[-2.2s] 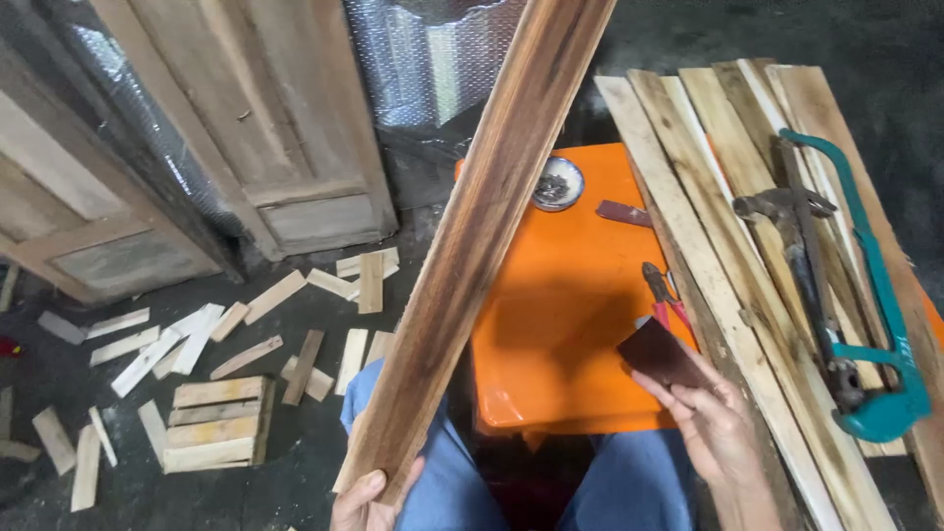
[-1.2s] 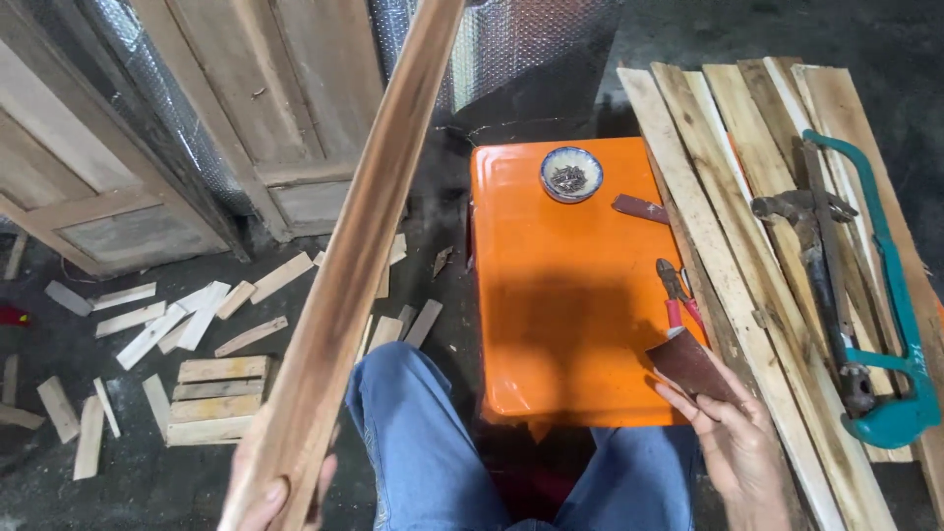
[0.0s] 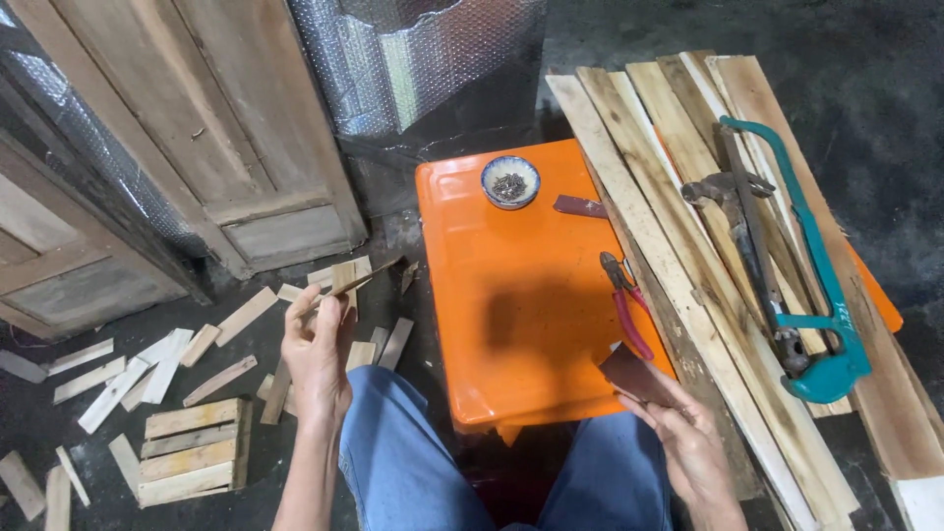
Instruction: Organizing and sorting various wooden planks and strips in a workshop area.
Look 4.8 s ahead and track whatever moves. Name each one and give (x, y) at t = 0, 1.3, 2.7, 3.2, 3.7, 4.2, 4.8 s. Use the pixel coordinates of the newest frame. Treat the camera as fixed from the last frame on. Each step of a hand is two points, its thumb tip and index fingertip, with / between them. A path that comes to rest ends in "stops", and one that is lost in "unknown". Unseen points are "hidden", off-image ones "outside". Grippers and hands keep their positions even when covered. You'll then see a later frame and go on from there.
dark-streaked brown wooden plank: (351, 283) (370, 194) (421, 137) (418, 159) (425, 160) (430, 157) (430, 177)
folded maroon sandpaper: (634, 375) (627, 354) (565, 290) (567, 286) stops
left hand: (332, 301)/(317, 289) (373, 204)/(370, 159) (460, 139)/(410, 101) (431, 184)/(425, 160) (455, 188)/(423, 141) (458, 191)/(420, 135) (445, 254)/(388, 217)
right hand: (646, 410)/(647, 362) (640, 387)/(632, 337) (531, 328)/(554, 273) (535, 327)/(562, 277) (537, 323)/(565, 277) (548, 316)/(566, 276) (553, 312)/(568, 272)

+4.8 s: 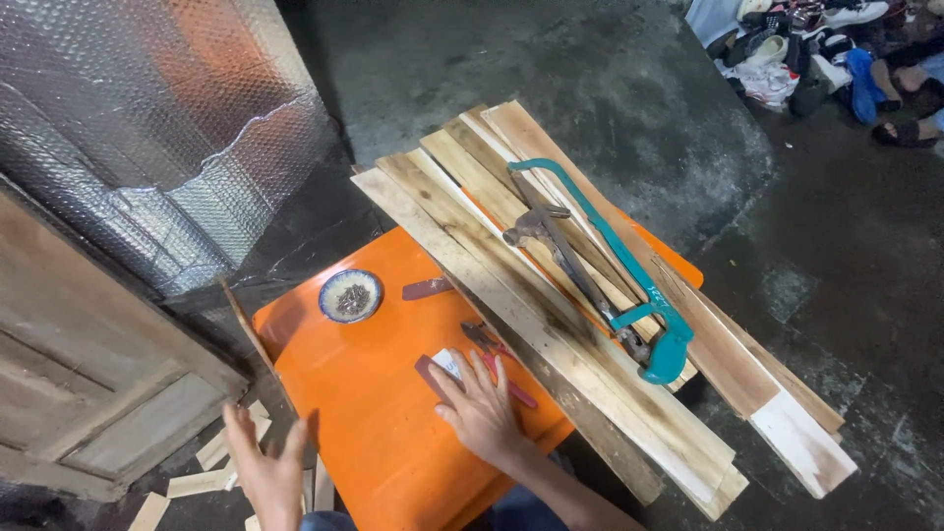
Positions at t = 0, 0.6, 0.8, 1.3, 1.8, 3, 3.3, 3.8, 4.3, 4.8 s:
teal hacksaw: (621, 263) (621, 263) (621, 263) (621, 263) (621, 263) (619, 246) (599, 266) (552, 288) (547, 306) (547, 306)
left hand: (301, 416)/(224, 407) (366, 482)/(321, 460) (382, 474)/(341, 454) (379, 473)/(344, 452) (382, 476)/(357, 454) (384, 472)/(366, 453) (385, 474)/(367, 453) (384, 474)/(372, 455) stops
right hand: (437, 408)/(432, 367) (440, 403)/(431, 363) (439, 400)/(435, 360) (692, 330)/(705, 302) (668, 335)/(710, 333) (658, 331)/(722, 304) (646, 340)/(659, 308) (650, 357)/(624, 334) (662, 381)/(635, 346) (724, 381)/(751, 315)

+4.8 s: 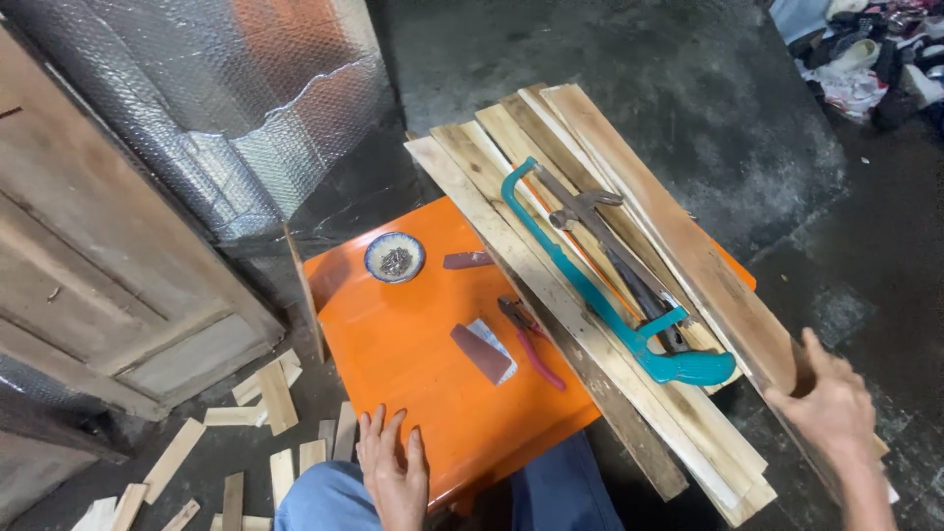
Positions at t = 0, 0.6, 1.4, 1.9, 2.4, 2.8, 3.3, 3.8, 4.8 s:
reddish-tan wooden plank: (684, 240) (697, 186) (619, 244) stops
right hand: (768, 392)/(808, 327) (767, 379)/(797, 303) (686, 401)/(721, 328) (687, 406)/(716, 338) (692, 406)/(716, 338) (688, 404)/(714, 339) stops

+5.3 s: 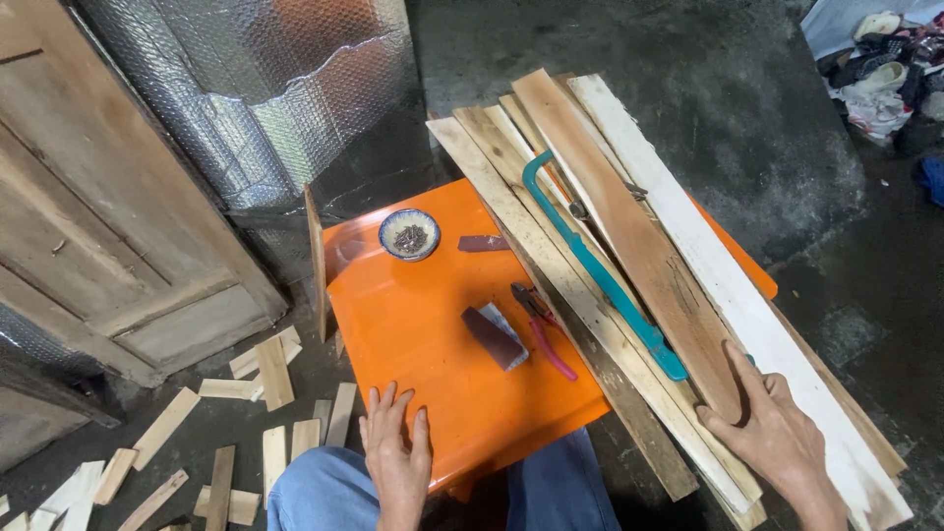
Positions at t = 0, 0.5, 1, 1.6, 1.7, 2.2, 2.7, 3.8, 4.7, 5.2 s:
reddish-tan wooden plank: (636, 236) (639, 239) (690, 219) (689, 231) (690, 231) (690, 234) (690, 234) (733, 215) (714, 202) (680, 199)
right hand: (699, 406)/(734, 342) (718, 405)/(738, 345) (762, 384)/(794, 316) (768, 378)/(793, 319) (769, 378)/(792, 320) (752, 381)/(770, 337) (766, 363)/(810, 329) (854, 335)/(820, 334) (844, 321)/(808, 315) (836, 359)/(812, 337)

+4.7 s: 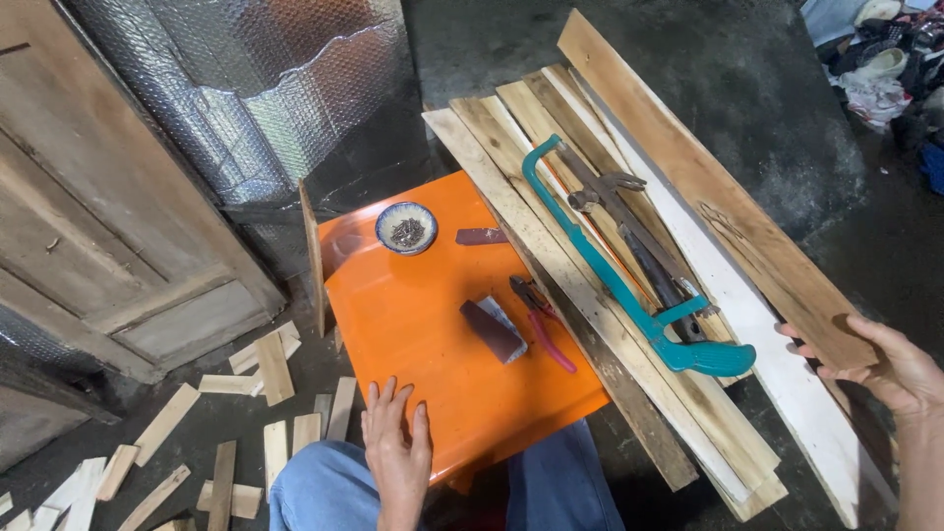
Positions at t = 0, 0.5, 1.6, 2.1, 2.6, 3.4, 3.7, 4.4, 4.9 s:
teal hacksaw: (603, 274) (603, 274) (603, 274) (603, 274) (603, 274) (605, 275) (613, 261) (664, 246) (670, 254)
reddish-tan wooden plank: (712, 192) (678, 189) (541, 265) (523, 275) (502, 280) (507, 288) stops
left hand: (421, 409)/(412, 390) (421, 409)/(413, 390) (421, 407)/(413, 389) (420, 406)/(411, 388) (557, 442)/(519, 382) (557, 442)/(517, 385) (558, 448)/(511, 389) (558, 444)/(524, 391) (549, 446)/(519, 384)
right hand: (842, 310)/(806, 304) (834, 348)/(810, 326) (606, 423)/(625, 380) (582, 445)/(603, 386) (548, 468)/(580, 397) (647, 348)/(676, 352) (662, 331)/(687, 356) (692, 324)/(724, 318) (710, 442)/(728, 384)

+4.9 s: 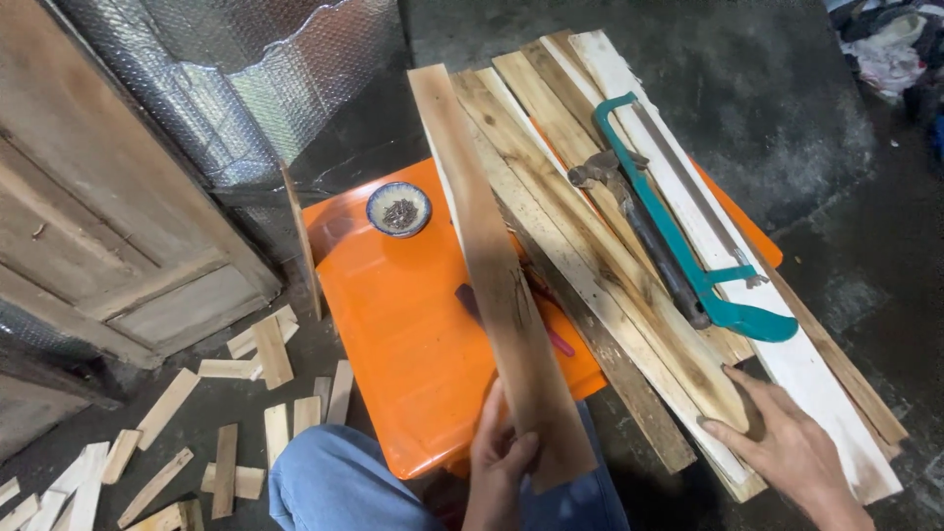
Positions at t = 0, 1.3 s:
reddish-tan wooden plank: (497, 273) (603, 263)
rough grey-brown wooden plank: (587, 332) (554, 279)
left hand: (541, 434)/(511, 370) (661, 412)/(609, 351)
right hand: (706, 426)/(727, 366) (675, 469)/(699, 494)

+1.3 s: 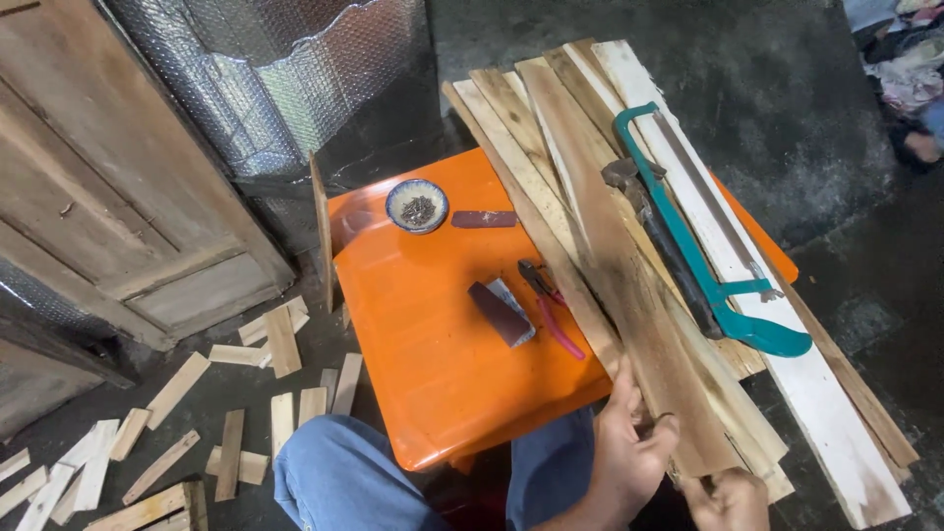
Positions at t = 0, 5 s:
reddish-tan wooden plank: (619, 265) (595, 243)
left hand: (671, 416)/(621, 353) (288, 518)/(254, 501)
right hand: (681, 477)/(703, 503) (605, 429)/(640, 354)

